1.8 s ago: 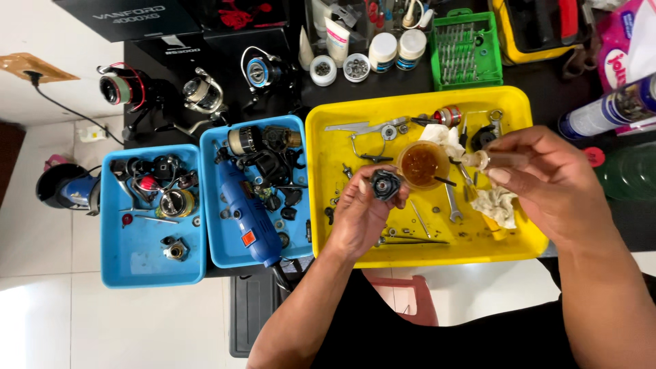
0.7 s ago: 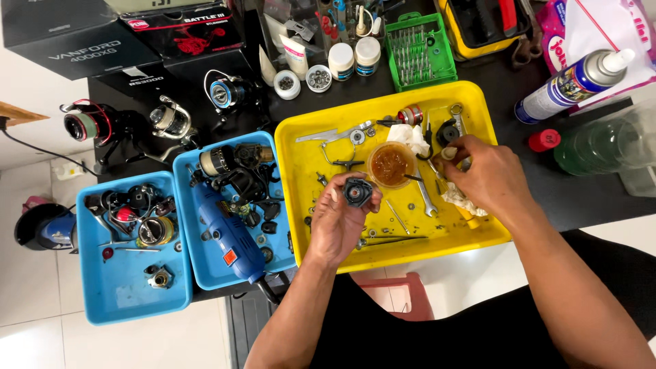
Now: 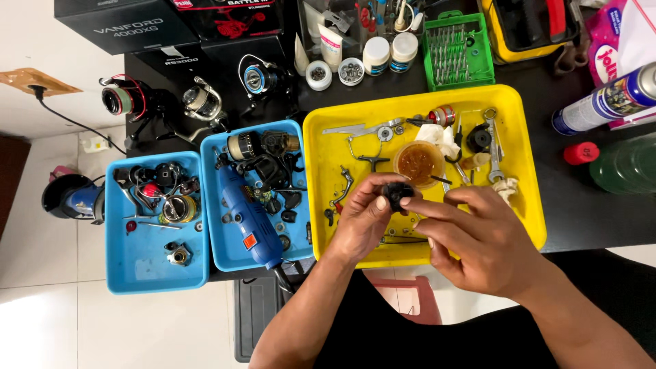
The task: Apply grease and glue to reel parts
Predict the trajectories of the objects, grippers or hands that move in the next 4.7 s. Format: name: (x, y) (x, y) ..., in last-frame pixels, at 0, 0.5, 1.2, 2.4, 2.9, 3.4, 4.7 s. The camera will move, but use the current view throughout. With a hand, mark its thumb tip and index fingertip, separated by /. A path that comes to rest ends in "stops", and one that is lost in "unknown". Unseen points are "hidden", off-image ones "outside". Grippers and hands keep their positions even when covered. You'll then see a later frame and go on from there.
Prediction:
round black reel part: (398, 195) (402, 197) (391, 209) (386, 240) (387, 233) (394, 230) (386, 204)
left hand: (386, 202)/(403, 182) (393, 208)/(405, 184) (402, 230)/(400, 197) (405, 266)/(402, 223) (396, 249)/(387, 240) (402, 249)/(397, 231) (384, 209)/(392, 188)
right hand: (433, 234)/(424, 230) (429, 232)/(416, 222) (440, 247)/(416, 232) (449, 283)/(413, 264) (425, 274)/(408, 269) (442, 264)/(418, 260) (431, 215)/(433, 182)

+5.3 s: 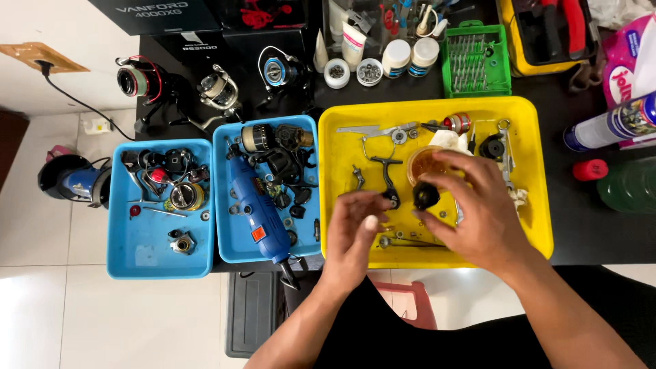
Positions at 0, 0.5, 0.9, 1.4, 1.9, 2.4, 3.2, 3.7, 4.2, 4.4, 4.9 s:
round black reel part: (425, 195) (372, 171) stops
small metal pinion gear: hidden (386, 227) (386, 227) (386, 227) (393, 226) (408, 229) (401, 225) (410, 222) (413, 208) stops
left hand: (372, 219)/(374, 198) (339, 225)/(345, 212) (364, 217)/(364, 206) (381, 231)/(382, 229) (390, 231)/(386, 229) (405, 238)/(408, 228) (403, 233)/(401, 223) (409, 230)/(409, 220) (413, 215)/(411, 208) stops
right hand: (416, 212)/(424, 177) (374, 186)/(369, 166) (383, 186)/(385, 163) (428, 229)/(432, 227) (429, 226)/(435, 225) (427, 225)/(437, 225) (427, 227)/(436, 228) (427, 225)/(433, 225) (431, 223)/(434, 217) (430, 225)/(438, 217) (437, 218)/(440, 211)

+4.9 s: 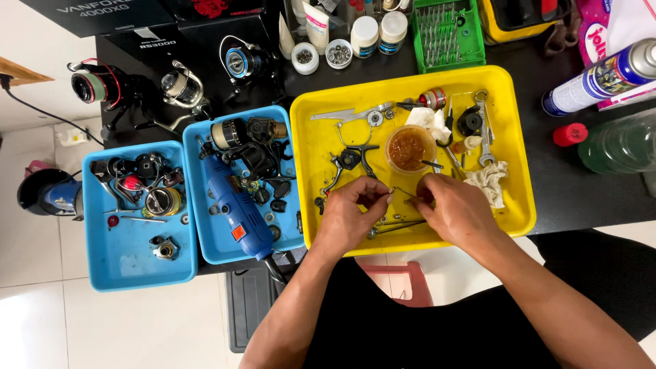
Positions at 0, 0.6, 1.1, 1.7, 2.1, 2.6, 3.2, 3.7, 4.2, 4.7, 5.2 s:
small metal pinion gear: (391, 191) (388, 189) (402, 200) (405, 201) (408, 206) (412, 211) (411, 212) (411, 213) (413, 228) (419, 242) (417, 247)
left hand: (388, 198)/(388, 191) (386, 197)/(384, 190) (399, 210)/(399, 199) (401, 211)/(402, 200) (406, 216)/(405, 199) (412, 219)/(408, 211) (411, 221)/(408, 213) (410, 223)/(406, 215) (406, 238)/(406, 234) (404, 253)/(408, 245) (413, 254)/(407, 250)
right hand: (418, 202)/(420, 194) (429, 229)/(422, 219) (475, 206)/(458, 184) (463, 222)/(455, 199) (467, 234)/(449, 200) (486, 228)/(477, 155) (500, 220)/(486, 138) (501, 221)/(486, 138) (447, 248)/(436, 228) (447, 266)/(433, 242) (449, 275)/(439, 250)

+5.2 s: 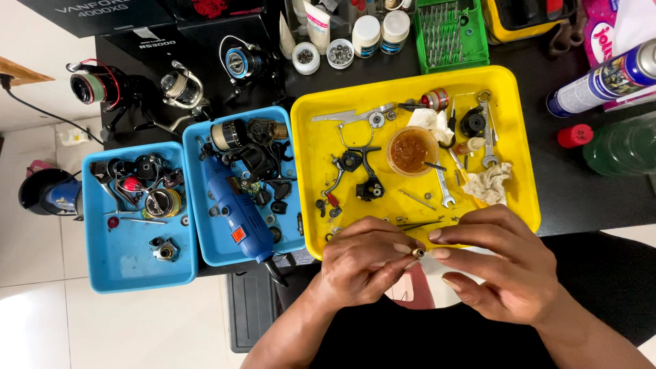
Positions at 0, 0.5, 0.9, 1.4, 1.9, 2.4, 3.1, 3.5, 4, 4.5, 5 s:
small metal pinion gear: (418, 252) (419, 244) (427, 257) (432, 258) (423, 259) (425, 256) (424, 255) (423, 254) (419, 251) stops
left hand: (414, 259)/(408, 254) (415, 250)/(405, 241) (419, 253)/(414, 246) (431, 250)/(426, 243) (417, 255)/(416, 248) (421, 254)/(416, 246) (417, 249)/(415, 244) (416, 251)/(416, 244) (410, 246)/(411, 241) stops
right hand: (451, 281)/(441, 256) (436, 258)/(438, 235) (431, 263)/(428, 248) (434, 262)/(432, 247) (429, 266)/(421, 249) (437, 261)/(426, 249) (437, 257)/(423, 247) (435, 256)/(424, 246) (427, 263)/(419, 245) (421, 260)/(415, 245) (432, 251)/(416, 240)

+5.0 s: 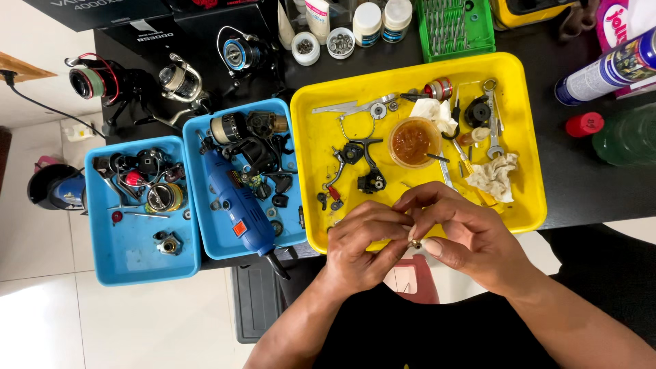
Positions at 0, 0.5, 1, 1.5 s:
left hand: (409, 237)/(406, 233) (409, 238)/(410, 233) (409, 246)/(403, 244) (405, 247)/(404, 247)

